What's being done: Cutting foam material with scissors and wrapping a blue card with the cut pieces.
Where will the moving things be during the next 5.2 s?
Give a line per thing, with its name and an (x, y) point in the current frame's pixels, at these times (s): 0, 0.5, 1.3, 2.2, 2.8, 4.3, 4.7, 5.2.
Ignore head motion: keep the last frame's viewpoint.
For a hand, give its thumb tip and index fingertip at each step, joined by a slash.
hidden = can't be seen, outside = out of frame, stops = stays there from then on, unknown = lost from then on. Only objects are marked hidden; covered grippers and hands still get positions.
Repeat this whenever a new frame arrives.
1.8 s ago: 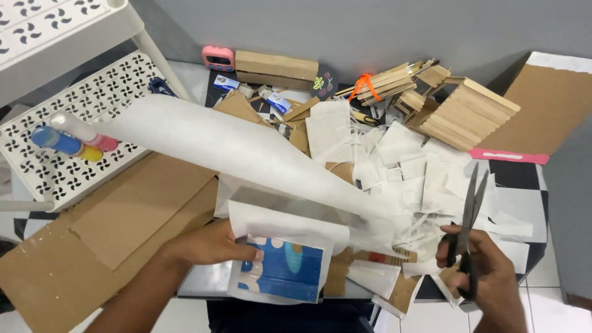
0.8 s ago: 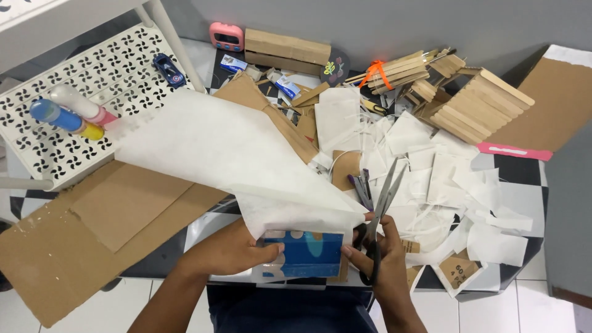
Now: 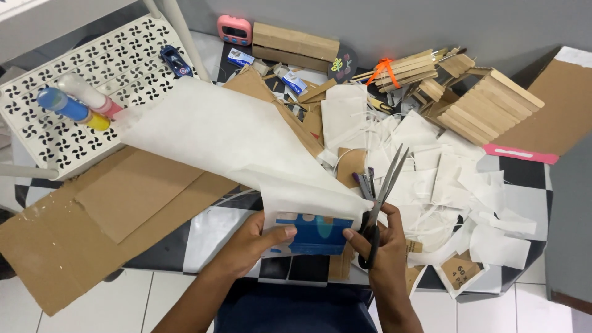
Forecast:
black-handled scissors: (375, 215) (372, 214) (421, 268) (390, 254) (381, 250) (380, 240) stops
blue patterned card: (312, 234) (309, 240) (291, 246) (287, 267) (285, 263) stops
large white foam sheet: (248, 155) (248, 160) (249, 170) (254, 171) (251, 172) (250, 169) stops
left hand: (293, 230)/(303, 210) (295, 236)/(304, 214) (272, 239)/(277, 209) (271, 261)/(278, 234) (269, 256)/(276, 231) (271, 251)/(280, 225) stops
right hand: (344, 230)/(369, 206) (341, 235)/(365, 208) (439, 306)/(405, 275) (423, 285)/(368, 266) (411, 281)/(363, 260) (397, 276)/(369, 253) (398, 274)/(369, 251) (394, 264)/(371, 247)

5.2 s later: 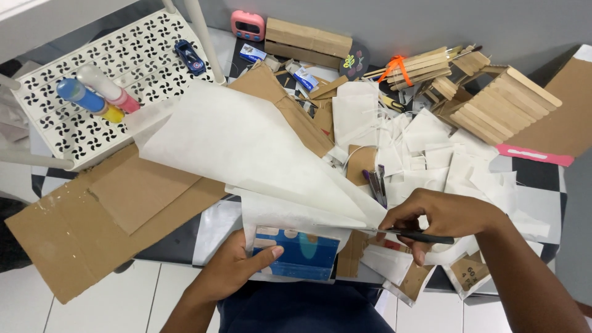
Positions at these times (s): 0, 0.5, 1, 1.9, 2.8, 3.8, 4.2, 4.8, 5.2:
black-handled scissors: (390, 232) (386, 231) (378, 229) (370, 227) (362, 224) (351, 221) (350, 219) (344, 218) (337, 217)
left hand: (281, 246)/(291, 220) (278, 246)/(286, 220) (281, 247)/(289, 224) (282, 249)/(290, 226) (283, 249)/(293, 231) (285, 248)/(294, 229) (284, 247)/(293, 228) (285, 252)/(294, 238) (285, 251)/(293, 233)
right hand: (404, 261)/(381, 243) (403, 262)/(376, 243) (388, 253)/(365, 240) (378, 247)/(360, 238) (379, 255)/(379, 212) (371, 250)/(368, 209) (370, 249)/(370, 206) (362, 247)/(366, 207) (354, 245)/(355, 206)

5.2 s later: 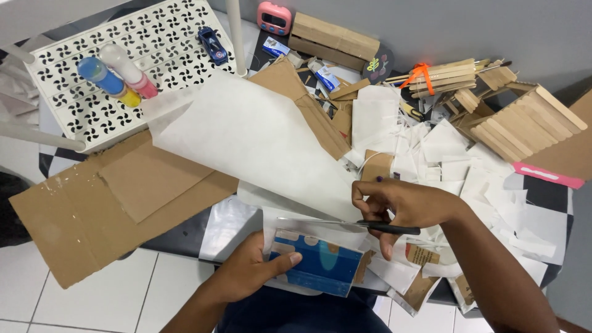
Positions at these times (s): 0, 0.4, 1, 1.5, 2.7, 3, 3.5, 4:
black-handled scissors: (355, 224) (347, 224) (336, 222) (330, 185) (340, 178) (325, 238) (306, 236) (310, 238)
blue patterned card: (314, 263) (314, 264) (314, 266) (305, 249) (236, 169) (230, 170) (228, 165) (228, 162)
large white foam sheet: (271, 154) (270, 154) (269, 154) (274, 185) stops
left hand: (298, 253)/(305, 235) (300, 255)/(308, 242) (299, 256)/(308, 238) (288, 243)/(294, 221) (219, 176)/(215, 153) (216, 180)/(204, 157) (214, 176)/(201, 154) (214, 175)/(202, 152)
right hand: (371, 253)/(374, 214) (364, 257)/(365, 213) (356, 256)/(353, 210) (339, 201)/(326, 180) (336, 203)/(342, 175) (327, 254)/(330, 230) (323, 254)/(312, 235) (345, 194)/(343, 175)

